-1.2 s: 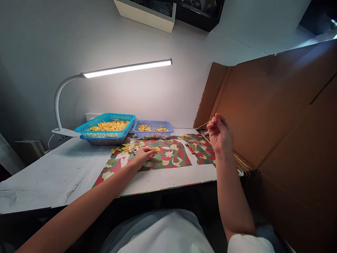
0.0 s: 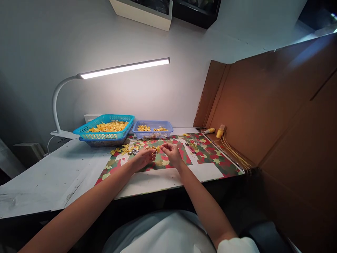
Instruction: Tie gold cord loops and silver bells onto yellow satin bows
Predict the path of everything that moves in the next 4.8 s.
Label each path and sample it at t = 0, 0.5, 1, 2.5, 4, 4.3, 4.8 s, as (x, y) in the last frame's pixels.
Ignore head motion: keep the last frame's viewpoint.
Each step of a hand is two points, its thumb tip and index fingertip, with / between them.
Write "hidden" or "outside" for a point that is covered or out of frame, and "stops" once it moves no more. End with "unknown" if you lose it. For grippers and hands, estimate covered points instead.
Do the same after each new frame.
thin gold cord: (160, 148) (159, 150) (160, 150) (218, 131) hidden hidden hidden
right hand: (160, 146)/(160, 149) (159, 150)/(161, 152) (160, 151)/(162, 152) (238, 119)/(241, 123) (159, 154)/(159, 153) (161, 155)/(161, 157) (161, 156)/(161, 157)

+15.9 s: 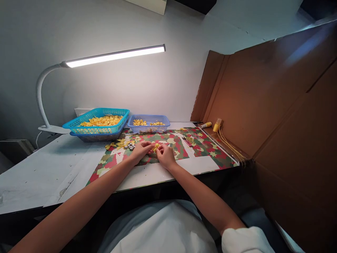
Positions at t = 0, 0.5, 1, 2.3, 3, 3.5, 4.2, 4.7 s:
right hand: (158, 150)/(158, 152) (158, 150)/(158, 152) (157, 150)/(158, 149) (156, 148)/(160, 149) (159, 148)/(156, 148) stops

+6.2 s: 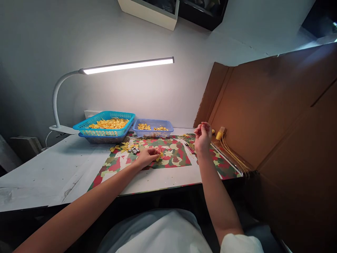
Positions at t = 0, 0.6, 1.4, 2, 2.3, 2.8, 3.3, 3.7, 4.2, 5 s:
thin gold cord: (193, 131) (203, 121) (196, 117) (189, 117) (189, 118) (180, 113) (184, 117) (191, 120) (190, 119) (166, 123)
left hand: (160, 156)/(160, 155) (159, 158)/(158, 157) (157, 158)/(159, 159) (159, 158)/(161, 161) (160, 155)/(159, 158) (168, 147)/(170, 143) (164, 151)/(163, 155) (163, 154)/(162, 157) (163, 155)/(160, 160) (157, 116)/(156, 123)
right hand: (202, 123)/(202, 124) (216, 108)/(216, 111) (201, 109)/(201, 111) (195, 104)/(195, 106) (196, 104)/(196, 105) (186, 96)/(186, 98) (195, 99)/(196, 101) (200, 104)/(201, 107) (201, 105)/(202, 105) (173, 111)/(173, 112)

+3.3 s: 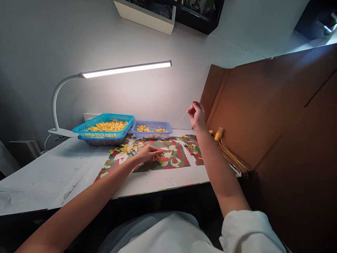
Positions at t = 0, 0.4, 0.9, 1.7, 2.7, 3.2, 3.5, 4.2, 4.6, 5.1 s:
thin gold cord: (182, 118) (189, 121) (188, 120) (165, 125) (159, 142) (158, 142) (159, 142) (165, 141) (164, 138) (166, 143)
left hand: (163, 152)/(162, 157) (162, 155)/(161, 159) (162, 156)/(160, 161) (156, 118)/(155, 125) (157, 143)/(160, 145) (160, 144)/(161, 146) (158, 144)/(160, 145) (158, 140)/(159, 142) (161, 144)/(161, 135) (163, 151)/(167, 147)
right hand: (192, 101)/(194, 102) (198, 106)/(199, 108) (199, 106)/(200, 107) (171, 113)/(172, 114) (161, 144)/(157, 146) (160, 147)/(153, 143) (159, 143)/(157, 145) (171, 140)/(170, 142) (169, 141)/(168, 143) (168, 142)/(167, 144)

